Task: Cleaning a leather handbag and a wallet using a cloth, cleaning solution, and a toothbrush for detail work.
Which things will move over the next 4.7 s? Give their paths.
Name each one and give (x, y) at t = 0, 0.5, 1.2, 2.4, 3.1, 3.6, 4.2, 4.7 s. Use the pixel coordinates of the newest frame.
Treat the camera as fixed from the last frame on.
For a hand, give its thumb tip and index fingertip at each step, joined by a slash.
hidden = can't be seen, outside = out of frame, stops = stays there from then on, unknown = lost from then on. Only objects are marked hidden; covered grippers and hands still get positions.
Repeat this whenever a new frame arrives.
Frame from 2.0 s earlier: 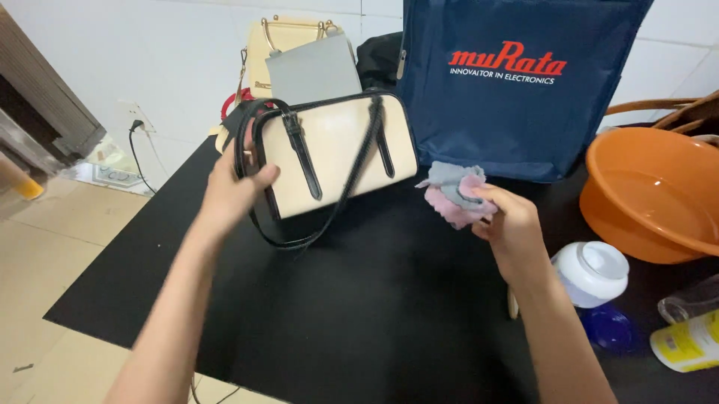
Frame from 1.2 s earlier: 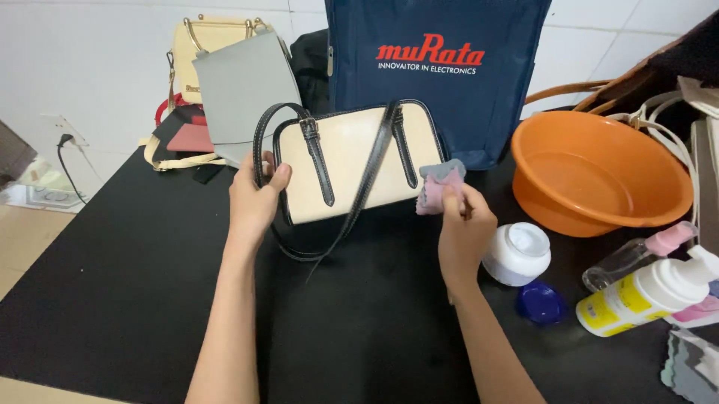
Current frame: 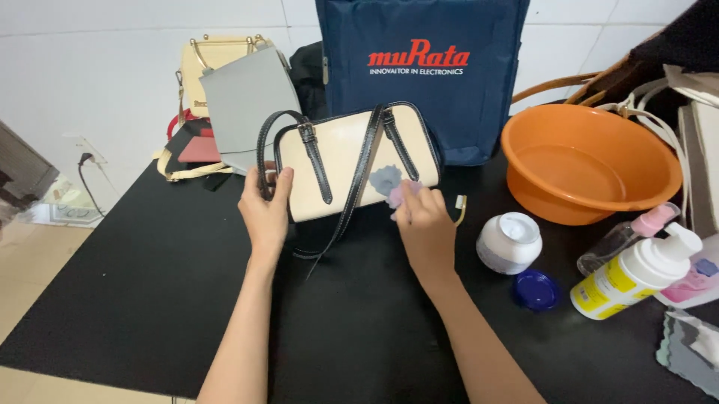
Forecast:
pink and grey cleaning cloth: (394, 186) (396, 186) (395, 190) (396, 191) (395, 190) (388, 196) (334, 239) (397, 209)
right hand: (408, 205)/(403, 186) (408, 206)/(404, 184) (408, 211)/(405, 188) (405, 212)/(406, 187) (402, 211)/(405, 186) (390, 214)/(394, 194) (356, 246)/(351, 237) (408, 214)/(410, 200)

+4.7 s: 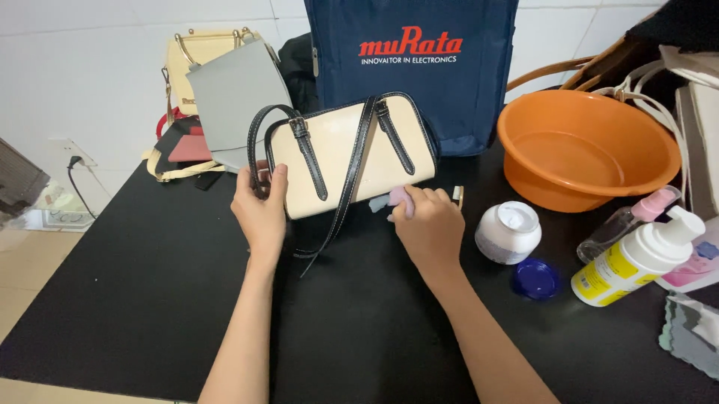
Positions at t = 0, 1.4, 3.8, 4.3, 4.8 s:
cream handbag with black straps: (351, 155) (348, 150) hidden hidden outside
pink and grey cleaning cloth: (393, 201) (384, 215) (394, 223) stops

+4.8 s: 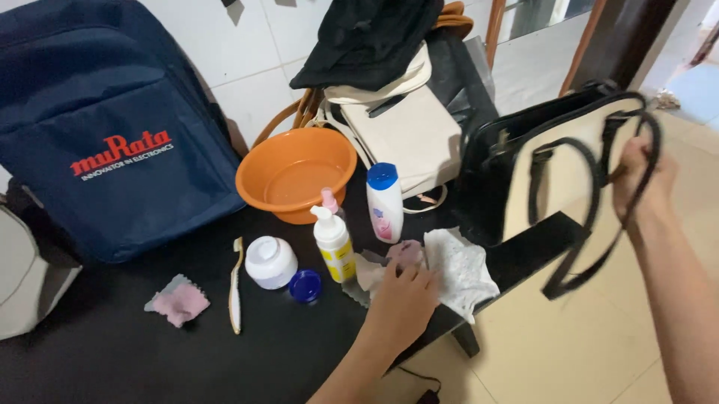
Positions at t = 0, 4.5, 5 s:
cream handbag with black straps: (556, 174) (502, 195) (489, 193)
crumpled white wipe: (461, 272) (395, 270) (395, 270)
left hand: (435, 299)/(439, 273) (429, 207)/(429, 193) (436, 254)/(413, 225)
right hand: (627, 139)/(632, 152) (493, 70)/(526, 89) (473, 267)/(480, 181)

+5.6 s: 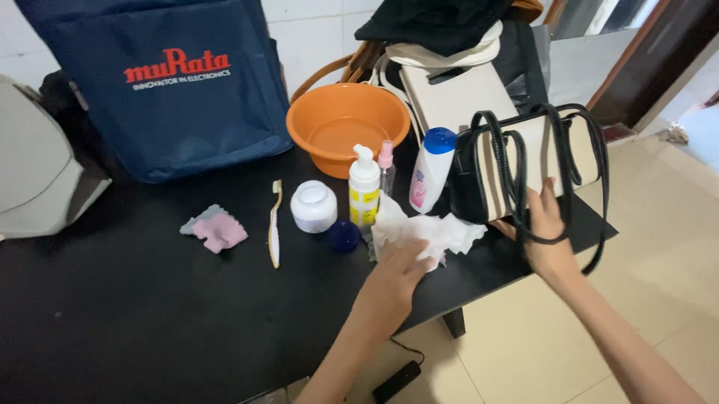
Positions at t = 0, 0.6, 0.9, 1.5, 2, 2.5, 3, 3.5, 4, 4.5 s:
blue jar lid: (343, 237) (343, 237) (343, 237) (340, 237) (355, 243) (313, 178) (315, 190) (305, 189) (300, 179) (300, 179)
left hand: (409, 275)/(429, 263) (421, 276)/(413, 250) (358, 296)/(358, 264) outside outside outside outside outside outside outside
right hand: (501, 224)/(522, 185) (581, 279)/(580, 255) (505, 278)/(501, 252) (331, 256)/(333, 238) (345, 258)/(350, 233) (297, 190)/(292, 159) (305, 208)/(315, 191) (302, 221)/(304, 185) (217, 250)/(211, 214) (130, 319)/(115, 279)

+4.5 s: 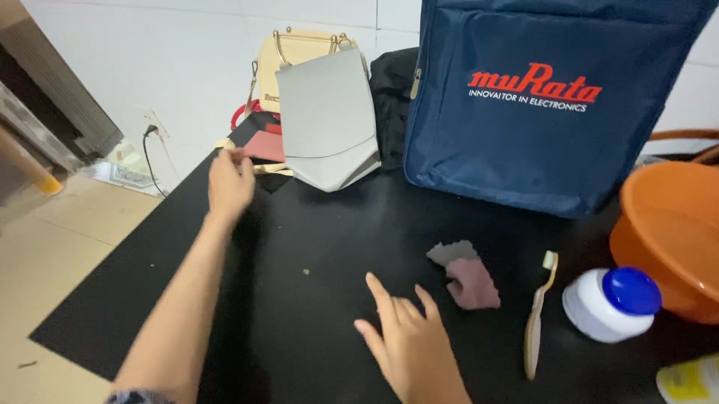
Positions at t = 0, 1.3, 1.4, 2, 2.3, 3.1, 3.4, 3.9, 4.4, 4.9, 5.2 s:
pink trifold wallet: (264, 146) (448, 256) (458, 254) (456, 246) (442, 253) (448, 242) (461, 242) (451, 245) (438, 225) (432, 223) (443, 225)
left hand: (247, 160)/(243, 155) (408, 257)/(421, 255) (414, 255)/(427, 254) (426, 239)/(429, 219) (426, 246)/(420, 225) (396, 224)/(399, 215) (400, 222)/(400, 190) (438, 254)/(412, 197) (347, 210)/(376, 195) (339, 207)/(364, 192) (366, 206)/(349, 183)
right hand: (360, 324)/(368, 278) (498, 257)/(453, 245) (482, 252)/(470, 233) (466, 258)/(503, 229) (424, 276)/(477, 235) (487, 267)/(476, 258) (500, 271)/(490, 251) (473, 272)/(458, 250) (513, 261)/(493, 247) (505, 257)/(491, 239) (502, 268)/(495, 244)

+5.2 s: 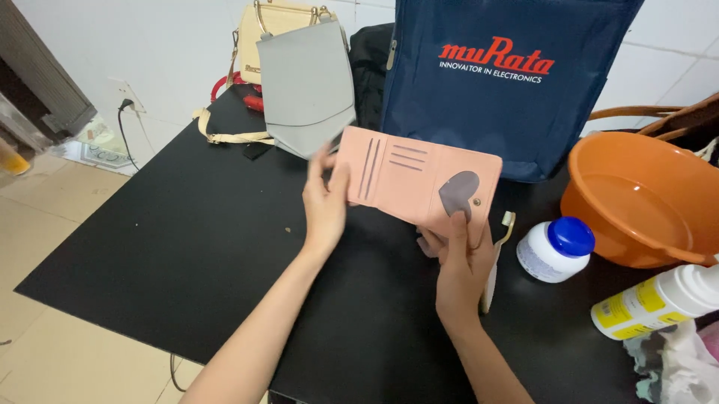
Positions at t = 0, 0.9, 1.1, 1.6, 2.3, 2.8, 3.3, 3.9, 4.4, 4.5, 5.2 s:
pink trifold wallet: (413, 183) (405, 194) (406, 197) (407, 195) (384, 175) (360, 209) (348, 185) (349, 176) (356, 194) (353, 213) (361, 259)
left hand: (344, 166)/(328, 147) (377, 187)/(359, 143) (375, 190)/(354, 140) (360, 189)/(359, 135) (364, 175)/(347, 157) (366, 172)/(359, 162) (337, 156)/(322, 140) (345, 155)/(329, 136) (356, 162)/(341, 149) (359, 177)/(335, 156) (372, 259)/(359, 239)
right hand: (462, 215)/(458, 197) (442, 234)/(428, 230) (441, 230)/(424, 233) (442, 226)/(428, 220) (424, 236)/(436, 207) (379, 270)/(350, 258) (430, 246)/(398, 198) (388, 228)/(395, 205) (382, 240)/(394, 217) (381, 248)/(390, 222) (398, 240)/(396, 240)

